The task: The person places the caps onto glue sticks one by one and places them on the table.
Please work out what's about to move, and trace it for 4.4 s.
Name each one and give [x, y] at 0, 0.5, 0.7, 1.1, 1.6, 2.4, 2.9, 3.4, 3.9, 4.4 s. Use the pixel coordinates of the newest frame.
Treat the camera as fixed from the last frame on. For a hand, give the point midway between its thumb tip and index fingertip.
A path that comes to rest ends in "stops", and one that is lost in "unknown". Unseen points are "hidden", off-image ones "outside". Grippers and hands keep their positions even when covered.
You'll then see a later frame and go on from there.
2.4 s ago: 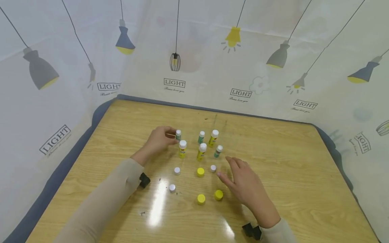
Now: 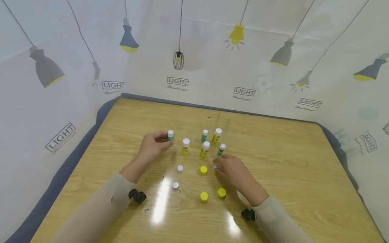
green glue stick: [171, 136] [174, 145] [174, 149] [177, 151] [180, 152] [184, 154] [189, 157] [191, 158] [193, 158] [194, 159]
white glue stick cap: [215, 167] [214, 166] [214, 167] [213, 167] [213, 166] [209, 163] [208, 160] [207, 159] [205, 159] [204, 159]
left hand: [174, 138] [177, 147] [178, 150] [180, 152] [182, 153] [188, 154] [191, 156] [192, 155] [194, 156] [195, 156]
right hand: [213, 164] [213, 165] [212, 165] [212, 165] [211, 166] [208, 161] [207, 159] stops

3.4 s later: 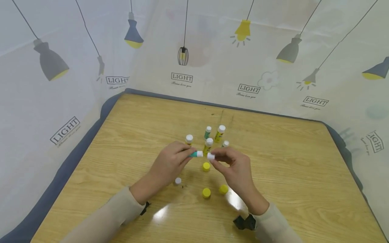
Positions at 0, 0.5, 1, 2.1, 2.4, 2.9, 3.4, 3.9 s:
green glue stick: [194, 155] [197, 155] [198, 155] [200, 157] [201, 158] [204, 157] [225, 148] [257, 144]
white glue stick cap: [211, 156] [209, 156] [208, 156] [208, 158] [208, 159] [212, 158] [239, 149] [268, 142]
left hand: [195, 152] [197, 153] [199, 153] [201, 155] [202, 155] [203, 155] [194, 151] [189, 151]
right hand: [211, 155] [209, 155] [209, 155] [208, 156] [209, 156] [211, 155] [237, 148] [264, 140]

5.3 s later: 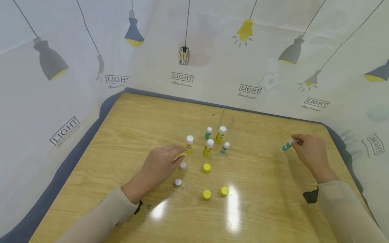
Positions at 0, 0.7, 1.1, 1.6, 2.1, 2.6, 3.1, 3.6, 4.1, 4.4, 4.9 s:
left hand: [186, 152] [185, 152] [188, 153] [189, 154] [189, 154] [188, 155] [187, 156] [187, 160] [186, 162] stops
right hand: [287, 139] [289, 135] [268, 139] [232, 146] [224, 146] [222, 147] [221, 148] [224, 150] [223, 154] stops

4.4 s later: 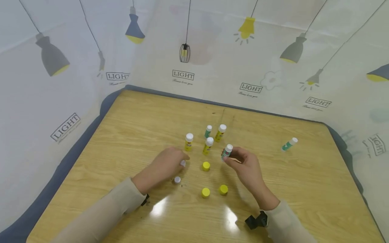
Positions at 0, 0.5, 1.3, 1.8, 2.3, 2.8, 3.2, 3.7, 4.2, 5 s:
green glue stick: [227, 152] [225, 153] [222, 154] [220, 155] [217, 156] [212, 156] [211, 158] stops
white glue stick cap: [183, 163] [183, 163] [183, 159] [187, 156] [190, 151] [192, 153] [193, 152] [195, 154] [197, 155] [198, 157]
left hand: [187, 160] [186, 162] [186, 157] [189, 154] [192, 150] [193, 151] [193, 150] [195, 151] [196, 153] [197, 154]
right hand: [223, 153] [222, 154] [220, 155] [218, 156] [216, 157] [212, 157] [210, 157] [208, 156] stops

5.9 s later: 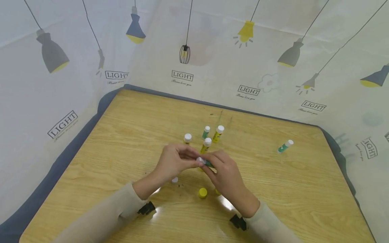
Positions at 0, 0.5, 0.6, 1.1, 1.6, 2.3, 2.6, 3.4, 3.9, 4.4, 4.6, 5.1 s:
green glue stick: [207, 163] [226, 163] [233, 162] [268, 152] [276, 147] stops
white glue stick cap: [201, 161] [219, 158] [228, 155] [273, 146] [282, 142] stops
left hand: [201, 158] [199, 155] [197, 155] [191, 154] [187, 153] [185, 151] [184, 150] [180, 134] [190, 121] [202, 125] [206, 129] [207, 133]
right hand: [200, 160] [218, 157] [225, 153] [266, 143] [275, 139] [277, 139] [278, 138] [267, 144] [242, 158] [227, 167] [226, 169] [222, 170]

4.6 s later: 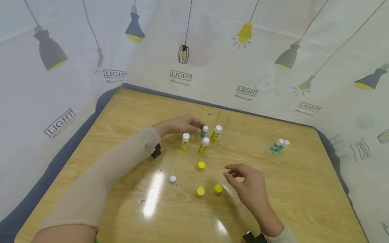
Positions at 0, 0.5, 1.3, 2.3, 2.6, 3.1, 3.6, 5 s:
green glue stick: [204, 132] [205, 133] [193, 125] [173, 131] [173, 137] [174, 142] [174, 142] [187, 149]
white glue stick cap: [173, 179] [173, 179] [173, 179] [173, 179] [173, 179] [172, 180] [177, 177] [204, 149]
left hand: [203, 129] [205, 133] [195, 126] [177, 133] [176, 138] [177, 143] [178, 143] [187, 149]
right hand: [223, 169] [219, 169] [216, 168] [194, 169] [182, 170] [172, 176] [176, 175] [205, 148]

